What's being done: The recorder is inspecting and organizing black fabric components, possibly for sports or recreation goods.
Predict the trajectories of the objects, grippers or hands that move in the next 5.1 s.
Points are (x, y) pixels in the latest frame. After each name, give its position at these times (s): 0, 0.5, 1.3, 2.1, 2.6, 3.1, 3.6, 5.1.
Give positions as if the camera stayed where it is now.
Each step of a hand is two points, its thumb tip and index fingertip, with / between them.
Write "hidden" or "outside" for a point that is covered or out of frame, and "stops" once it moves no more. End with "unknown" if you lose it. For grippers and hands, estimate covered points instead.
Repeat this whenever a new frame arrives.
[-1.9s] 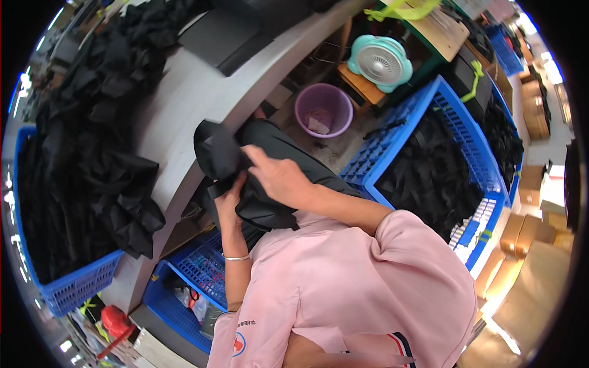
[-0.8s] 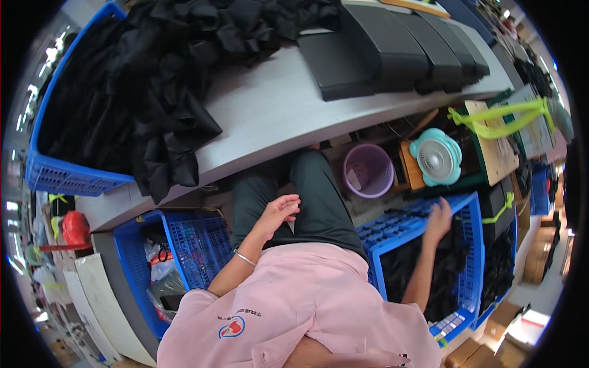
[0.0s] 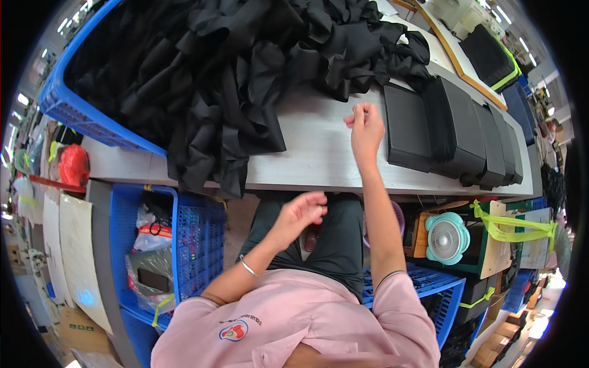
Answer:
black fabric pouch with straps: (342, 75) (342, 75) (365, 179) (357, 197) (341, 205) (324, 244) (341, 251) (317, 221)
left hand: (319, 209)/(322, 196) (319, 120)/(303, 108) (364, 240)/(364, 237) (344, 148)/(344, 150) (343, 168)/(342, 168) (319, 182)/(322, 187) (344, 253)/(358, 249) (326, 226)/(337, 212)
right hand: (353, 108)/(351, 110) (344, 135)/(342, 117) (353, 191)/(355, 187) (338, 221)/(338, 213) (360, 216)/(383, 197) (354, 217)/(344, 213) (293, 218)/(294, 229) (392, 208)/(393, 194)

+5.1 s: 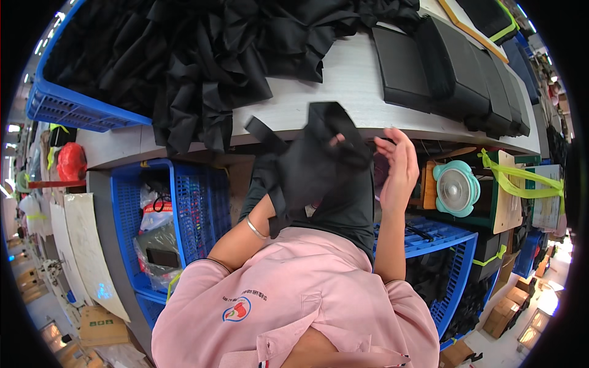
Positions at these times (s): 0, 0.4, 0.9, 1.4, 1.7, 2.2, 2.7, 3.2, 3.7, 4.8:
black fabric pouch with straps: (311, 164) (319, 174) (348, 110) (356, 93) (359, 86) (353, 82) (347, 85) (346, 77) (348, 82) (348, 82)
flat black stiffener panel: (401, 66) (401, 66) (401, 66) (401, 66) (401, 66) (401, 66) (401, 66) (401, 66) (398, 56) (347, 173)
left hand: (323, 171)/(334, 155) (329, 164)/(340, 155) (320, 140)/(330, 131) (336, 109)/(335, 96) (350, 104)/(360, 102) (349, 102)/(357, 101) (331, 97)/(327, 89) (310, 99)/(305, 77) (313, 124)/(300, 100) (363, 172)/(368, 162)
right hand: (392, 146)/(392, 132) (359, 161)/(371, 144) (410, 103)/(406, 98) (391, 118)/(389, 112) (368, 119)/(369, 115) (366, 111)/(368, 107) (371, 111)/(378, 109) (381, 97)/(386, 87) (399, 71)/(402, 77) (375, 213)/(383, 204)

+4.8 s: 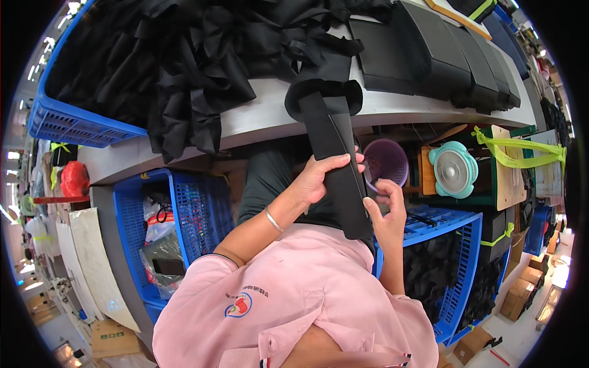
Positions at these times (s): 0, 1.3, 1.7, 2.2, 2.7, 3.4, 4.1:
black fabric pouch with straps: (326, 75) (346, 101) (346, 94) (346, 107) (348, 101) (340, 92) (330, 93)
left hand: (349, 157)/(355, 148) (318, 169)/(313, 132) (321, 150)/(324, 114) (328, 166)/(336, 130) (320, 156)/(312, 126) (313, 148)/(320, 144) (299, 134)/(294, 121)
right hand: (368, 198)/(375, 188) (345, 127)/(349, 114) (357, 115)/(351, 106) (362, 119)/(351, 111) (353, 118)/(345, 107) (324, 133)/(325, 120) (311, 139)/(314, 134)

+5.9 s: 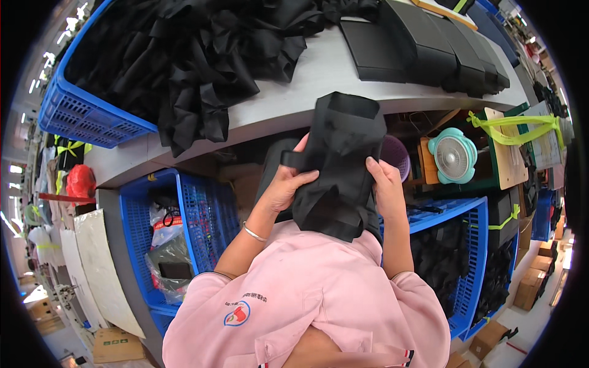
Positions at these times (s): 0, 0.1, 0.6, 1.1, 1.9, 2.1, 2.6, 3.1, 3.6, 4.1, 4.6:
black fabric pouch with straps: (338, 166) (338, 171) (348, 183) (368, 192) hidden hidden hidden hidden hidden hidden hidden
black fabric pouch with straps: hidden hidden hidden hidden (281, 59) (281, 59) (271, 68) (317, 84) (333, 132) (365, 144) (362, 121)
left hand: (318, 172)/(309, 135) (325, 184)/(312, 142) (319, 162)/(331, 157) (350, 175)/(356, 177) (360, 247)/(375, 251) (343, 234)/(362, 240) (305, 127)/(273, 108) (329, 109)/(328, 103) (380, 181)/(377, 183) (365, 154)/(346, 106) (345, 135)/(350, 134)
right hand: (369, 160)/(365, 160) (365, 168)/(358, 167) (374, 177)/(372, 172) (387, 201)/(388, 191) (399, 148)/(403, 139) (328, 93)/(322, 78) (299, 91)/(299, 82) (352, 125)/(361, 119) (344, 140)/(344, 134) (347, 128)/(347, 120) (341, 100)/(343, 93)

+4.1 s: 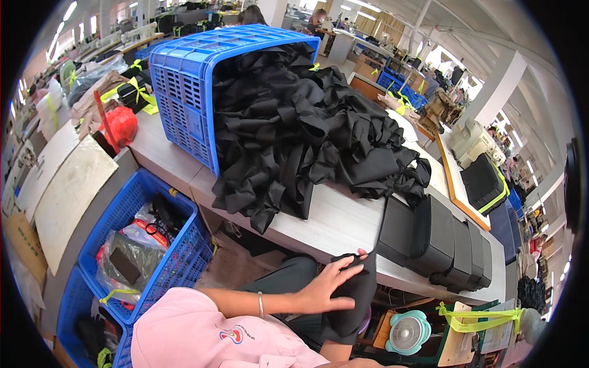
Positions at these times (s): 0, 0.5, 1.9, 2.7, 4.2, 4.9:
black fabric pouch with straps: (350, 296) (358, 280) (328, 317) (308, 260) (289, 275) (309, 285)
left hand: (350, 304)/(358, 268) (342, 284)/(345, 285) (326, 293)/(336, 302) (341, 262)/(342, 228) (300, 283)/(312, 266) (300, 285)/(312, 278)
right hand: (344, 278)/(348, 273) (353, 257)/(357, 253) (334, 276)/(329, 279) (343, 282)/(345, 277) (324, 302)/(324, 301) (346, 290)/(366, 277)

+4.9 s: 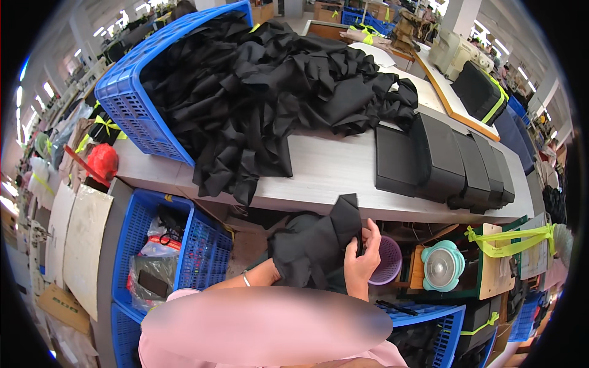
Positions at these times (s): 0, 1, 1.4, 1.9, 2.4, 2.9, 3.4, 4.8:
black fabric pouch with straps: (315, 244) (385, 232) (351, 228) (312, 216) (310, 208) (339, 175) (352, 178) (329, 169)
left hand: (307, 246)/(319, 235) (376, 263)/(385, 255) (341, 225)/(351, 220) (288, 213)/(304, 213) (285, 208)/(298, 207) (307, 199)/(308, 191) (329, 175)/(341, 176) (304, 172)/(293, 157)
right hand: (352, 239)/(368, 220) (420, 238)/(417, 232) (392, 251)/(391, 242) (363, 217)/(363, 206) (360, 211)/(358, 209) (390, 186)/(385, 184) (364, 200)/(356, 191) (350, 193)/(358, 186)

